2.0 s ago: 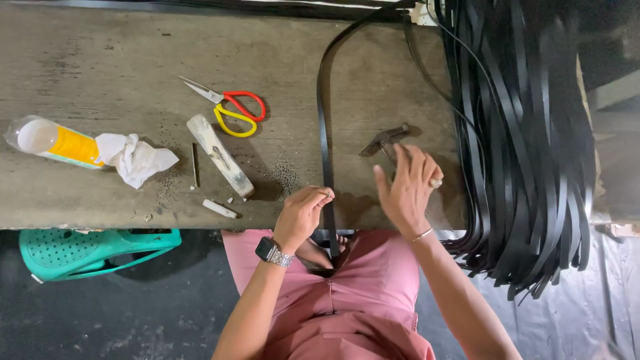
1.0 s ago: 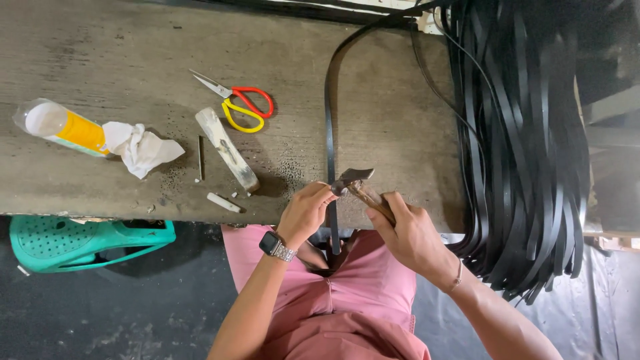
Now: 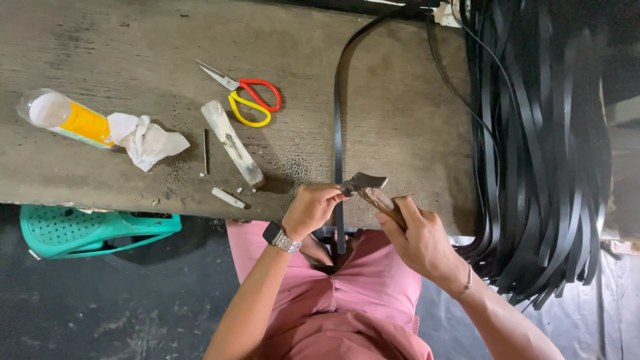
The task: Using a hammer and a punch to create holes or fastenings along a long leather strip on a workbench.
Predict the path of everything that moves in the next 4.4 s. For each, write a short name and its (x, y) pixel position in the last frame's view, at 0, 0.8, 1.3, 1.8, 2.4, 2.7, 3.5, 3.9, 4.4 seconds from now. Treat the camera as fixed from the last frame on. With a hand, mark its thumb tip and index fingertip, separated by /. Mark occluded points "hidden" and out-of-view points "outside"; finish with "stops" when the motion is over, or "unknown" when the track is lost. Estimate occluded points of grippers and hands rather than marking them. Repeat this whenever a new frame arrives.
wooden-handled hammer: (374, 195) (384, 178) (416, 162) (416, 162) (416, 162) (416, 162) (412, 160) (410, 163) (370, 187)
thin silver metal punch: (341, 194) (345, 190) (343, 186) (329, 173) (328, 173) (327, 171) (340, 183) stops
left hand: (346, 195)/(342, 203) (348, 196)/(344, 199) (351, 190)/(348, 193) (333, 174)/(337, 176) (334, 174)/(338, 178) (334, 175)/(338, 179) (344, 186)/(345, 186) (342, 187)/(344, 189) (344, 191)/(343, 194)
right hand: (382, 218)/(393, 214) (391, 203)/(403, 214) (363, 195)/(361, 175) (340, 208)/(345, 180) (338, 214)/(344, 183) (339, 215)/(344, 184) (414, 180)/(423, 163) (410, 175)/(418, 169) (379, 208)/(382, 193)

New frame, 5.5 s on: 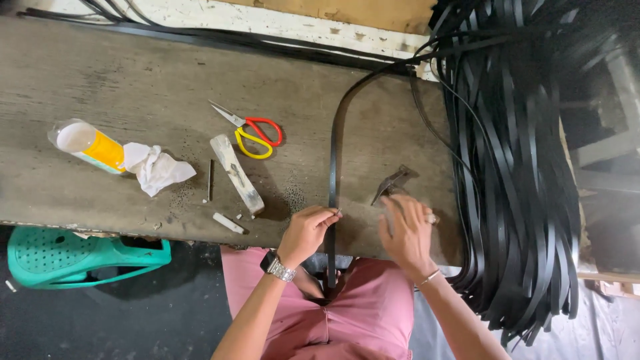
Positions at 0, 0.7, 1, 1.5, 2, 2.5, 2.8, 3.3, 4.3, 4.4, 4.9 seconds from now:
wooden-handled hammer: (393, 189) (400, 186) (400, 186) (400, 186) (400, 186) (383, 202) (362, 203) (369, 197) (405, 183) stops
thin silver metal punch: (338, 213) (314, 198) (324, 202) (325, 202) (332, 207) (337, 213) (336, 210) (336, 211) (317, 198) (320, 198) (326, 201)
long black leather strip: (334, 130) (336, 133) (335, 135) (335, 137) (335, 138) (335, 138) (335, 138) (335, 138) (333, 141) stops
left hand: (340, 217)/(339, 219) (319, 201)/(321, 200) (328, 205)/(331, 206) (330, 206)/(331, 208) (335, 211)/(334, 214) (336, 214)/(334, 217) (335, 214)/(333, 216) (335, 214)/(334, 216) (320, 200)/(323, 203) (324, 201)/(326, 204) (331, 207)/(333, 211)
right hand: (385, 215)/(382, 198) (330, 237)/(336, 206) (330, 240)/(336, 208) (328, 240)/(336, 208) (383, 209)/(396, 186) (384, 225)/(395, 232) (366, 225)/(377, 222) (372, 221)/(378, 216) (326, 241)/(333, 210) (325, 242)/(334, 209) (326, 247)/(335, 213)

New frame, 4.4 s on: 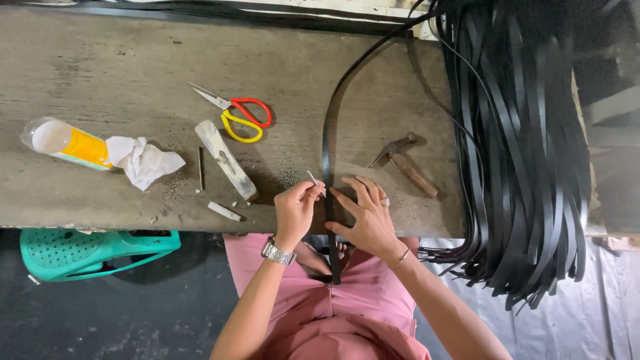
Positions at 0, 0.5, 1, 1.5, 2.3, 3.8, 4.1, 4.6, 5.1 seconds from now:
wooden-handled hammer: (403, 163) (403, 163) (403, 163) (403, 163) (403, 163) (391, 176) (396, 170) stops
thin silver metal punch: (315, 181) (322, 184) (324, 186) (326, 188) (333, 193) (334, 197) (334, 194) (300, 176) (321, 184)
left hand: (319, 184)/(322, 186) (327, 189)/(329, 193) (330, 192)/(329, 195) (332, 193)/(331, 196) (336, 196)/(334, 199) (335, 199)/(332, 200) (335, 197)/(334, 199) (307, 179)/(311, 183) (328, 190)/(327, 193)
right hand: (324, 225)/(331, 190) (326, 229)/(332, 194) (325, 229)/(334, 195) (325, 230)/(335, 195) (370, 190)/(381, 169) (393, 196)/(405, 187) (395, 192)/(400, 174) (327, 220)/(332, 197) (325, 226)/(332, 193)

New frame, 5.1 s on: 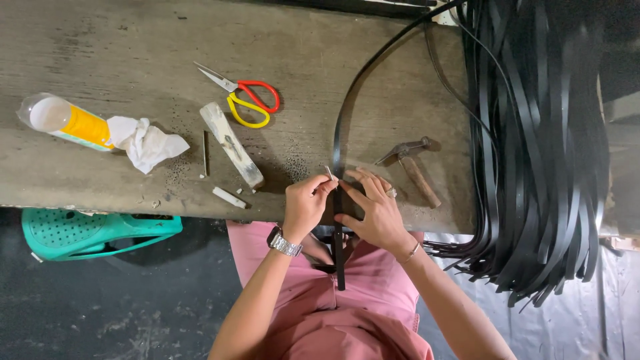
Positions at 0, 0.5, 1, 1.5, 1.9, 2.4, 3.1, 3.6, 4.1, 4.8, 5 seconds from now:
wooden-handled hammer: (410, 167) (410, 167) (410, 167) (411, 162) (379, 181) (367, 183) (416, 159) stops
thin silver metal punch: (330, 174) (332, 175) (336, 179) (340, 180) (341, 183) (343, 185) (342, 182) (317, 170) (324, 172) (328, 175) (329, 175)
left hand: (337, 181)/(336, 184) (340, 181)/(337, 184) (340, 183)/(338, 187) (342, 185)/(340, 189) (342, 187)/(341, 189) (342, 188)/(340, 189) (342, 187)/(342, 189) (322, 173)/(325, 174) (331, 177)/(332, 179) (336, 181)/(336, 184) (336, 182)/(336, 184)
right hand: (333, 218)/(341, 184) (333, 218)/(341, 185) (336, 218)/(344, 187) (412, 178)/(429, 173) (386, 204)/(394, 203) (371, 204)/(384, 208) (359, 192)/(362, 174) (333, 215)/(338, 185) stops

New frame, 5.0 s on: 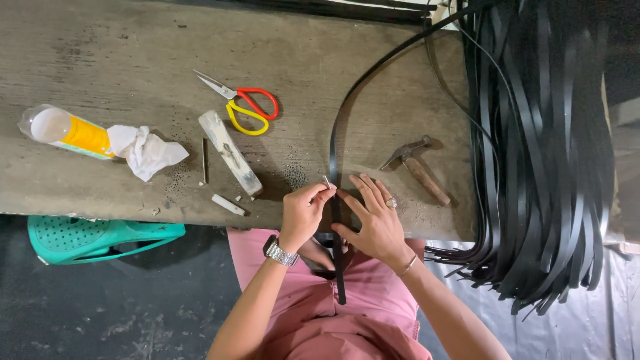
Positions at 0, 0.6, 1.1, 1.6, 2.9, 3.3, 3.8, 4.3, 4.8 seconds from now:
wooden-handled hammer: (414, 166) (412, 163) (379, 186) (362, 190) (408, 161) (408, 161) (408, 161) (405, 159) (360, 188)
thin silver metal punch: (327, 183) (337, 191) (338, 189) (338, 194) (311, 177) (326, 182) (329, 185) (335, 188) (337, 192)
left hand: (334, 190)/(334, 192) (340, 194)/(338, 196) (337, 195)/(336, 196) (339, 196)/(336, 198) (314, 180)/(322, 184) (333, 187)/(336, 189) (334, 190)/(336, 193) (329, 193)/(339, 195) (329, 194)/(338, 199)
right hand: (330, 224)/(339, 193) (409, 187)/(429, 168) (383, 211)/(393, 209) (366, 217)/(380, 217) (335, 216)/(342, 198) (336, 224)/(341, 197) (334, 224)/(341, 198) (412, 180)/(427, 169) (373, 212)/(387, 212)

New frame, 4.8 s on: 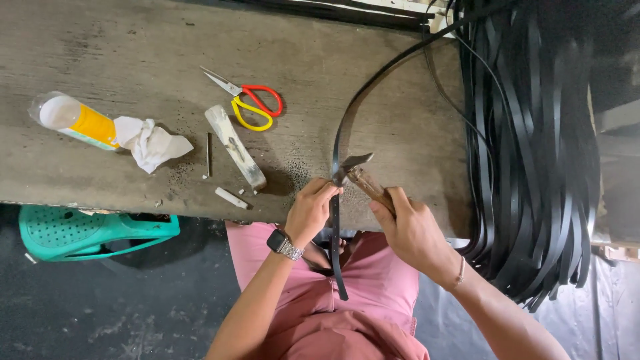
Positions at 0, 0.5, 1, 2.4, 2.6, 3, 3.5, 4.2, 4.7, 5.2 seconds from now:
wooden-handled hammer: (364, 179) (362, 187) (401, 154) (406, 157) (406, 157) (406, 157) (406, 157) (393, 161) (387, 178) (390, 164)
thin silver metal punch: (339, 187) (340, 190) (340, 184) (327, 176) (327, 176) (328, 177) (333, 181) (338, 185) stops
right hand: (375, 204)/(388, 205) (372, 211)/(386, 211) (411, 177)/(417, 160) (333, 214)/(338, 186) (332, 214)/(338, 186) (334, 214)/(338, 187) (333, 213)/(341, 188) (399, 182)/(411, 188) (397, 207)/(404, 209) (395, 184)/(405, 177)

